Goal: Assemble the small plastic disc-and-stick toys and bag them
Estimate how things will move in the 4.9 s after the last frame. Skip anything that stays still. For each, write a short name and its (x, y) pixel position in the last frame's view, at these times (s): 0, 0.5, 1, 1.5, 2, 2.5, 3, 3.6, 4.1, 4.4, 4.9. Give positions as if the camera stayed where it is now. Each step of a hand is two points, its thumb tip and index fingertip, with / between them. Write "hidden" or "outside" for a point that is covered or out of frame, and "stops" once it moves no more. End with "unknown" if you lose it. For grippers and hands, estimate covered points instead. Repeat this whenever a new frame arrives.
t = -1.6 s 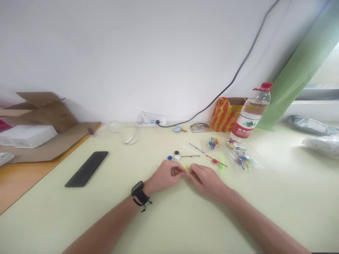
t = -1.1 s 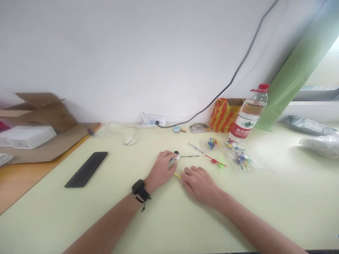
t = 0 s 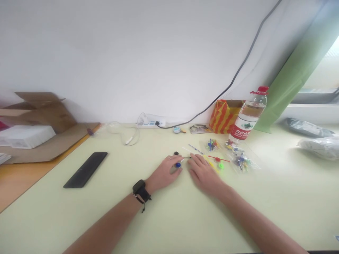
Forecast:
white plastic disc: (179, 162) (181, 165) (182, 168) (184, 171) (185, 171) (187, 177) (181, 167) (177, 164) (179, 162) (182, 163) (185, 165)
white plastic stick: (189, 150) hidden hidden hidden hidden hidden hidden hidden (195, 155) (188, 160) (183, 168)
black plastic stick: (187, 157) (189, 156) (189, 156) (188, 162) (188, 162) (189, 164) (190, 158) (192, 153) stops
blue plastic disc: (178, 164) (178, 163) (178, 161) (178, 160) (178, 159) (178, 159) (176, 157) (184, 154) (189, 153) stops
left hand: (180, 168)/(186, 160) (181, 168)/(186, 164) (183, 169)/(187, 168) (186, 174)/(188, 173) (187, 175)/(188, 173) (190, 181)/(191, 179) (184, 169)/(183, 169) (180, 165)/(179, 165) (184, 166)/(182, 163) (188, 170)/(185, 163) (188, 168)/(188, 165)
right hand: (192, 170)/(188, 164) (190, 169)/(188, 159) (190, 170)/(186, 159) (190, 171)/(187, 161) (190, 167)/(184, 159) (195, 161)/(190, 152) (198, 160)/(195, 158) (201, 157)/(198, 153) (201, 156)/(199, 158) (197, 161)/(196, 159) (191, 167)/(191, 166)

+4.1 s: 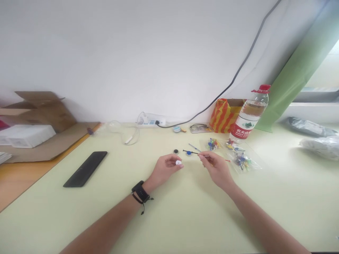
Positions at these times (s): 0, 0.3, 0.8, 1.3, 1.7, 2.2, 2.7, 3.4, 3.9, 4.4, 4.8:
white plastic disc: (179, 162) (181, 163) (184, 165) (185, 169) (188, 170) (186, 166) (185, 165) (185, 163) (185, 168) stops
white plastic stick: (195, 155) (188, 160) (183, 167) (185, 169) (188, 173) (187, 169) (187, 167) (186, 164) (186, 172) (186, 170) (187, 168)
left hand: (185, 166)/(182, 162) (188, 169)/(185, 163) (188, 168)/(188, 165) (187, 171)/(189, 170) (188, 171)/(190, 170) (185, 166)/(186, 164) (185, 165)/(185, 162) (185, 165)/(185, 162) (186, 166)/(186, 165) stops
right hand: (201, 156)/(200, 158) (197, 161)/(196, 159) (191, 166)/(191, 166) (192, 168)/(191, 166) (194, 164)/(193, 159) (196, 165)/(196, 148) (195, 165)/(201, 178) (194, 165)/(192, 168) (195, 171)/(194, 157) (193, 168)/(193, 173) (192, 169)/(191, 171)

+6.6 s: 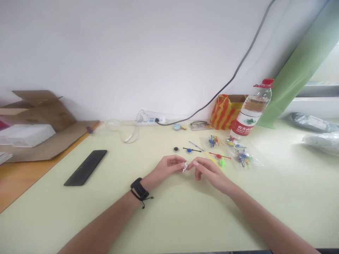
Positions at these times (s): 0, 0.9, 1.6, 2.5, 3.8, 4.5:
yellow disc-and-stick toy: (212, 160) (212, 160) hidden (194, 166) (189, 170) (187, 174)
red disc-and-stick toy: (218, 156) (218, 156) (218, 156) (199, 164) (187, 166) (181, 168)
green disc-and-stick toy: (221, 162) (221, 162) (221, 162) (205, 169) hidden (193, 170)
white plastic disc: (185, 165) (185, 162) (186, 163) (185, 169) (180, 168) (175, 173)
white plastic stick: (186, 167) (186, 165) (187, 163) (184, 168) (180, 168) (174, 173)
left hand: (186, 165)/(187, 164) (185, 166)/(184, 161) (186, 166)/(185, 162) (185, 173)/(189, 164) (186, 170)/(190, 165) (176, 153)/(176, 146)
right hand: (194, 163)/(191, 172) (199, 158)/(207, 179) (195, 161)/(195, 172) (197, 169)/(195, 165) (192, 170)/(187, 171) (201, 148)/(199, 151)

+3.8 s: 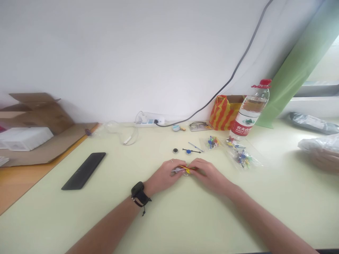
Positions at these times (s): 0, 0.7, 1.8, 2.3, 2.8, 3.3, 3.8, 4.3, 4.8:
white plastic stick: (179, 170) (173, 175) stops
black plastic stick: (192, 151) (192, 151) (185, 146) (189, 147) (177, 151) (180, 155) (180, 151) (173, 147) (179, 154)
left hand: (185, 171)/(189, 166) (175, 154)/(176, 148) (176, 154)/(175, 150) (179, 156)/(178, 152) (180, 157)/(180, 150) (182, 158)/(184, 155) (182, 157)/(181, 153) (176, 151)/(174, 148) (180, 157)/(178, 154)
right hand: (192, 171)/(187, 172) (200, 150)/(198, 152) (189, 149)/(183, 147) (191, 147)/(187, 147) (185, 151)/(183, 150) (183, 154)/(184, 150) (182, 152)/(184, 145) (180, 156)/(179, 147) (185, 149)/(186, 146)

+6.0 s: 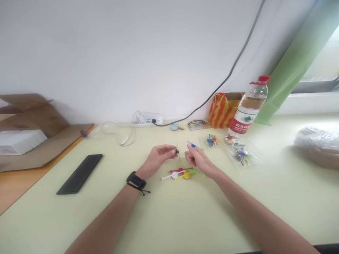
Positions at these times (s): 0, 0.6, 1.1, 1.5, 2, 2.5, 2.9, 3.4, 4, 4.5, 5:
black plastic disc: (176, 152) (176, 152) (175, 150) (175, 151) (175, 151) (174, 151) (177, 167) stops
black plastic stick: (178, 154) (177, 152) (176, 151) (176, 151) (176, 151) (175, 151) (176, 168) stops
blue plastic disc: (193, 146) (193, 146) (193, 146) (193, 146) (193, 146) (193, 146) (191, 149) (182, 157) (180, 153) (177, 150) (177, 151)
blue plastic stick: (195, 146) (195, 146) (195, 146) (195, 146) (195, 146) (195, 146) (194, 146) (185, 158) (179, 150) (179, 146) (176, 151)
left hand: (176, 152)/(177, 148) (175, 152)/(177, 148) (174, 150)/(176, 148) (174, 151)/(176, 148) (174, 151)/(176, 148) (173, 151)/(175, 150) (171, 147)/(174, 151) (179, 157)/(178, 157) (180, 156)/(179, 153) (176, 152)/(177, 148) (177, 155)/(178, 149)
right hand: (188, 144)/(189, 163) (191, 140)/(187, 154) (190, 142)/(187, 154) (188, 143)/(186, 154) (188, 143)/(185, 155) (198, 143)/(196, 143) (194, 152)/(192, 150) (184, 161)/(180, 159) (181, 156)/(180, 148) (184, 148)/(186, 147) (182, 152)/(183, 152)

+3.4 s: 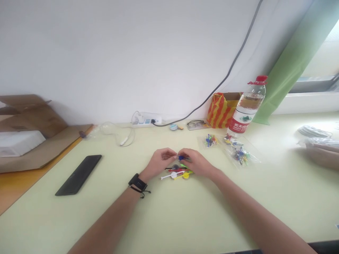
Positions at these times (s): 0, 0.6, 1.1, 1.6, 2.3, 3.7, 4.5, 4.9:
blue plastic disc: (181, 157) (179, 153) (176, 150) stops
blue plastic stick: (184, 158) (177, 150) (177, 146) (175, 151) stops
left hand: (178, 157)/(178, 157) (179, 156)/(178, 153) (176, 152)/(176, 148) (177, 154)/(177, 148) (175, 153)/(173, 150) (175, 152)/(176, 146) stops
right hand: (184, 161)/(179, 159) (180, 156)/(179, 148) (183, 148)/(185, 147) (181, 152)/(182, 152) (184, 147)/(183, 141) (187, 144)/(185, 144) (190, 140)/(187, 154) (187, 142)/(185, 152)

